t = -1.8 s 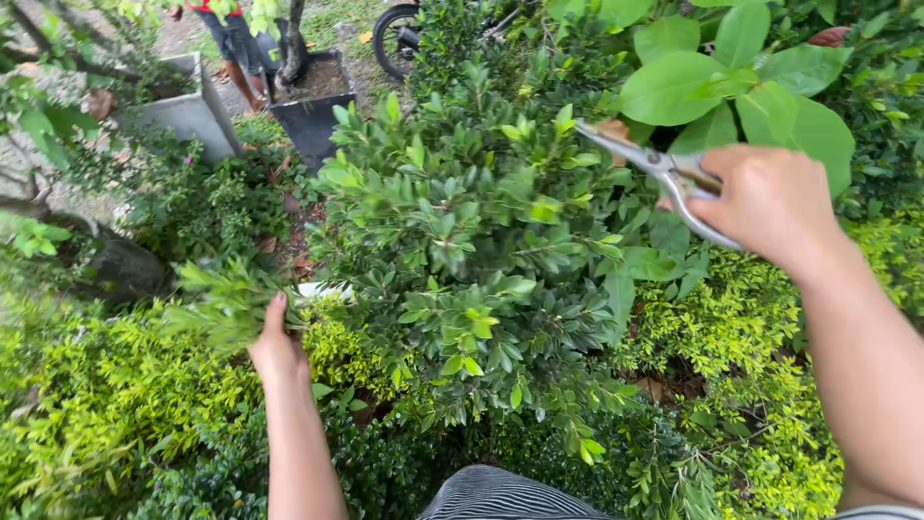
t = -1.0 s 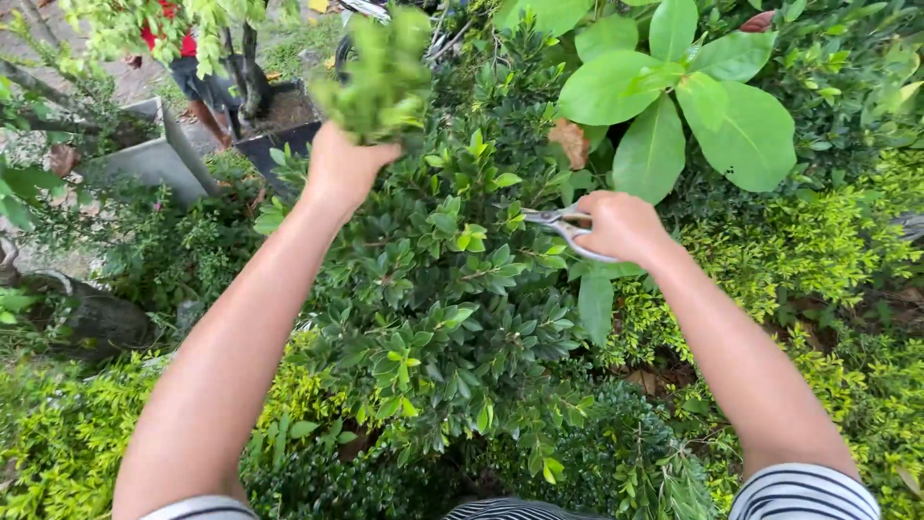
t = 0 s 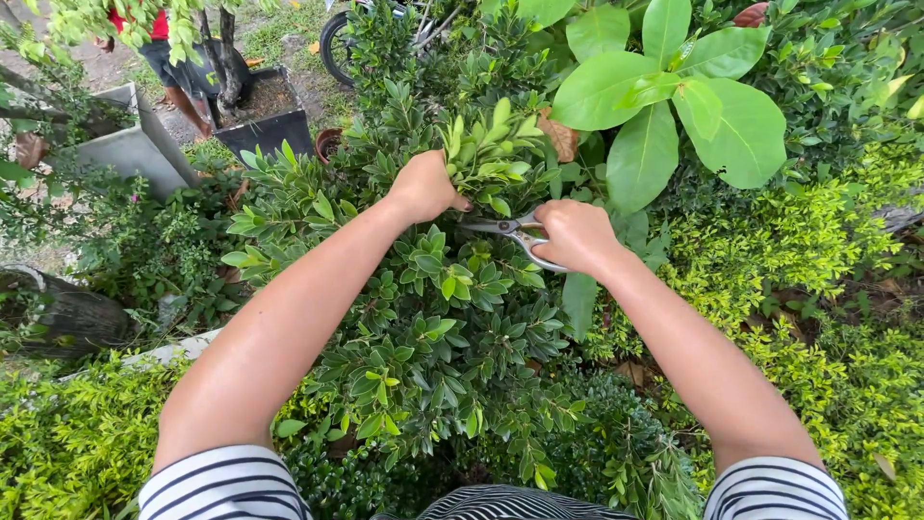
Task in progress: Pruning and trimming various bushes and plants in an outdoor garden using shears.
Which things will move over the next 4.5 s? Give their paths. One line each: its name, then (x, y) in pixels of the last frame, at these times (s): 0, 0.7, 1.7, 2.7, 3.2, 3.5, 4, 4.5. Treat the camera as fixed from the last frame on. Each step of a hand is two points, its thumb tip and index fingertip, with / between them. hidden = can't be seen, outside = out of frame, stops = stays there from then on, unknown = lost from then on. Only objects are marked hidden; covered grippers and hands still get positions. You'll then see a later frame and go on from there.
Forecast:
silver metal shears: (513, 228) (510, 228) (456, 113) outside outside (46, 477) (93, 392) (260, 241)
bunch of leafy cuttings: (488, 147) (485, 141) (192, 141) outside outside outside outside outside
left hand: (466, 209)/(458, 174) (465, 204)/(453, 170) (277, 189)/(261, 159) outside outside outside outside outside
right hand: (538, 245)/(547, 231) (535, 248)/(551, 229) (441, 163)/(438, 132) outside outside (102, 513)/(62, 481) (154, 434)/(134, 387) (310, 270)/(282, 207)

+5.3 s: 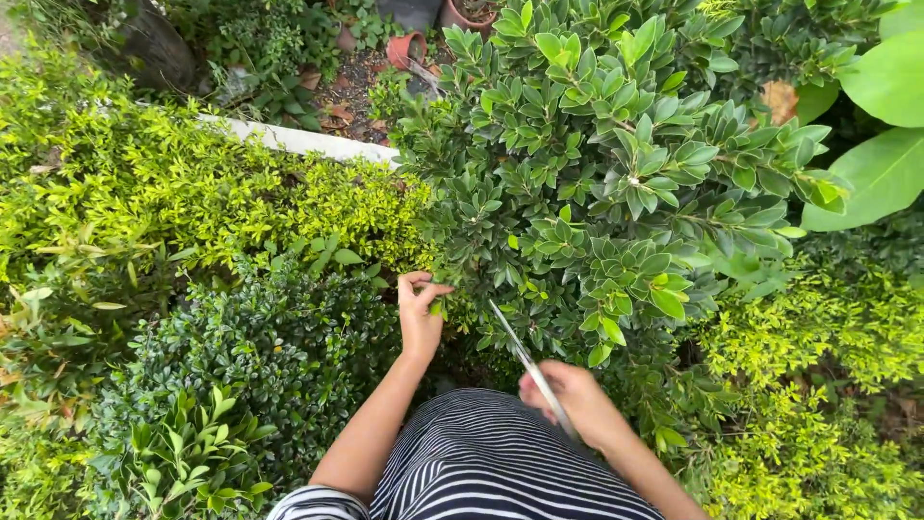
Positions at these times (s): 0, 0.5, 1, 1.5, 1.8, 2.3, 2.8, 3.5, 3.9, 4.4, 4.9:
silver metal shears: (528, 364) (523, 302) (536, 310) (522, 295) (516, 286) (516, 279) (515, 282) (496, 284) (449, 318) (446, 330) (451, 340)
green leafy sprig: hidden hidden (470, 256) (460, 293) (457, 293) (454, 296) (453, 298) (403, 338) (154, 509) (162, 485) (162, 485)
left hand: (440, 305)/(449, 288) (446, 275)/(451, 262) (461, 230)/(478, 233) (469, 255)/(466, 242) (465, 254)/(465, 242) (463, 258)/(462, 246) (454, 269)/(457, 244) (370, 350)/(359, 309) outside outside outside
right hand: (526, 393)/(525, 389) (520, 312)/(508, 335) (532, 324)/(527, 336) (516, 313)/(532, 328) (507, 300)/(530, 316) (506, 287)/(523, 305) (502, 288)/(523, 305) (494, 309)/(504, 321) (448, 340)/(458, 348) (446, 352)/(453, 356) (447, 364)/(462, 367)

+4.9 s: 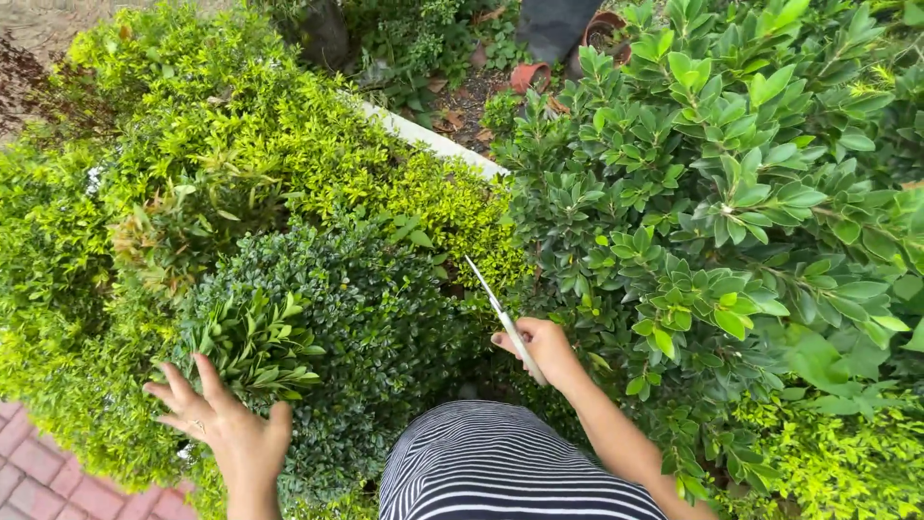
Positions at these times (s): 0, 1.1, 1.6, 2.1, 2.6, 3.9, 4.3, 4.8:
silver metal shears: (505, 319) (792, 507) (761, 502) (746, 469) (803, 502) (702, 391) (704, 389) (805, 385)
small green leafy sprig: hidden (652, 376) (647, 417) (670, 396) (699, 438) (679, 447) (677, 447) (721, 453)
left hand: (282, 403)/(195, 356) (639, 351)/(638, 380) (641, 405)/(645, 399) (656, 340)/(695, 371) (676, 388)/(672, 394) (660, 388)/(664, 395) (658, 388)/(657, 398) (706, 430)/(713, 420)
right hand: (495, 338)/(508, 348) outside (740, 514)/(746, 518) (725, 487)/(740, 475) outside (724, 398)/(725, 393) (732, 394)/(735, 392) (811, 416)/(851, 423)

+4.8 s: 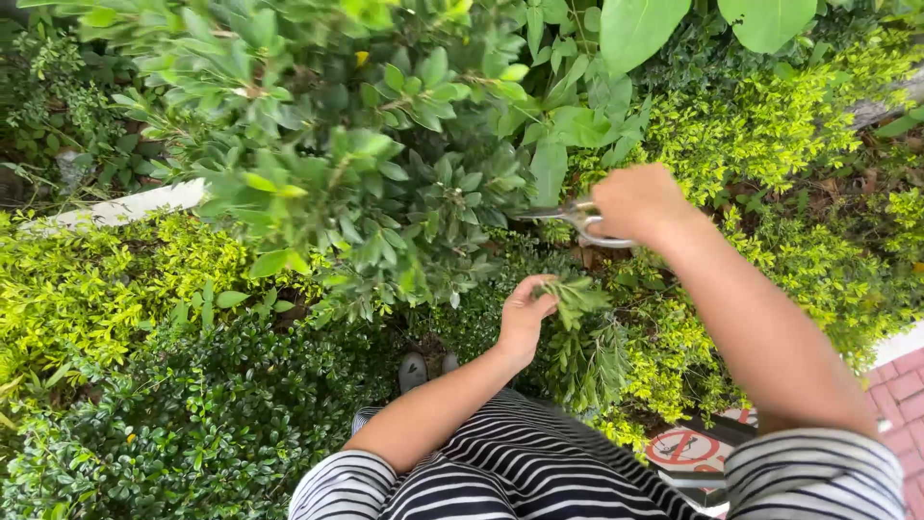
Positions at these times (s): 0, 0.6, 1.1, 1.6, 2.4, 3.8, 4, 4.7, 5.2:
silver metal shears: (575, 215) (431, 355) (347, 415) (351, 398) (479, 356) (549, 287) (551, 268) (544, 174) (524, 153)
small green leafy sprig: (575, 299) (216, 420) outside outside hidden hidden hidden hidden hidden
left hand: (551, 294)/(552, 281) (187, 466)/(171, 465) outside outside (319, 363)/(318, 344) (494, 275)/(510, 252) (508, 300)/(526, 272) (577, 256)/(591, 225) (451, 42)/(463, 16)
right hand: (591, 237)/(618, 220) (450, 397)/(447, 345) (374, 445)/(375, 393) (376, 431)/(391, 381) (485, 403)/(499, 363) (536, 310)/(552, 303) (533, 289)/(552, 290) (570, 198)/(553, 199) (525, 177)/(538, 168)

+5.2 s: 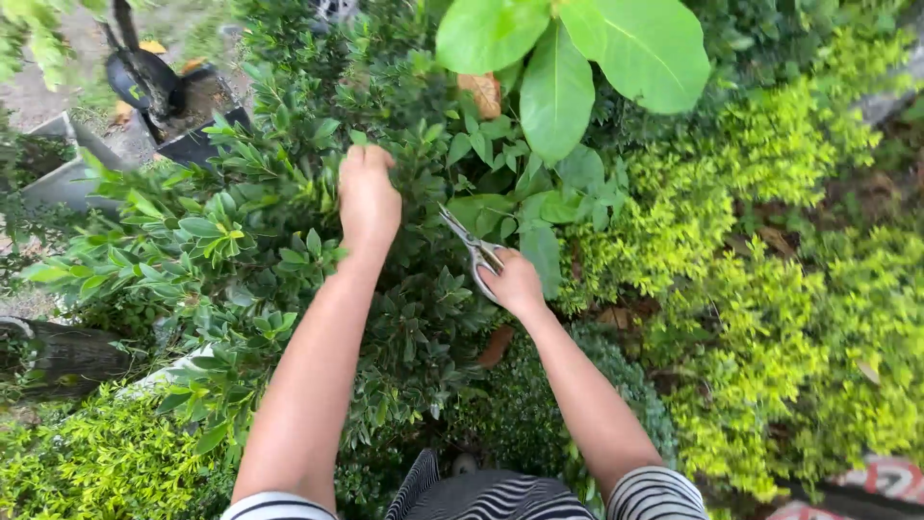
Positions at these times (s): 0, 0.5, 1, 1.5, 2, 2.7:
silver metal shears: (475, 248) (432, 288) (452, 272) (441, 260) (426, 269) (435, 259)
left hand: (382, 185)/(386, 166) (400, 210)/(401, 208) (358, 207)/(362, 209) (363, 219)/(365, 223) (366, 206)/(366, 200) (413, 217)/(417, 212)
right hand: (480, 268)/(492, 257) (458, 318)/(458, 288) (467, 304)/(474, 286) (435, 273)/(453, 261) (441, 293)/(447, 283) (434, 280)/(453, 261)

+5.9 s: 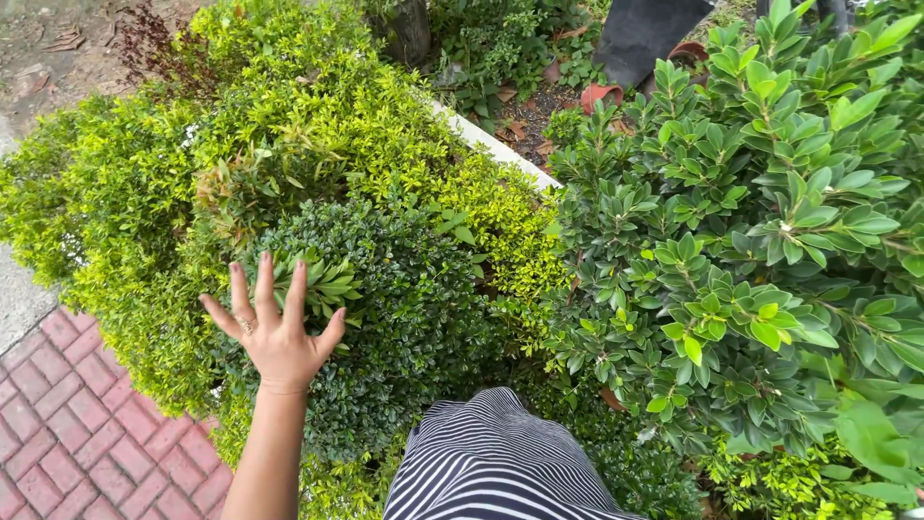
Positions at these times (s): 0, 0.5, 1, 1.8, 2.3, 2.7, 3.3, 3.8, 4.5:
sprig with long leaves: (306, 280) (277, 290) (295, 312) (295, 312) (295, 312) hidden hidden hidden hidden
left hand: (343, 305)/(305, 263) (299, 317)/(258, 303) (304, 317)/(250, 302) (415, 300)/(366, 257) (612, 209)/(618, 186) (663, 149)/(675, 138) (764, 266)/(830, 235) (739, 321)/(805, 321) (734, 278)/(802, 262)

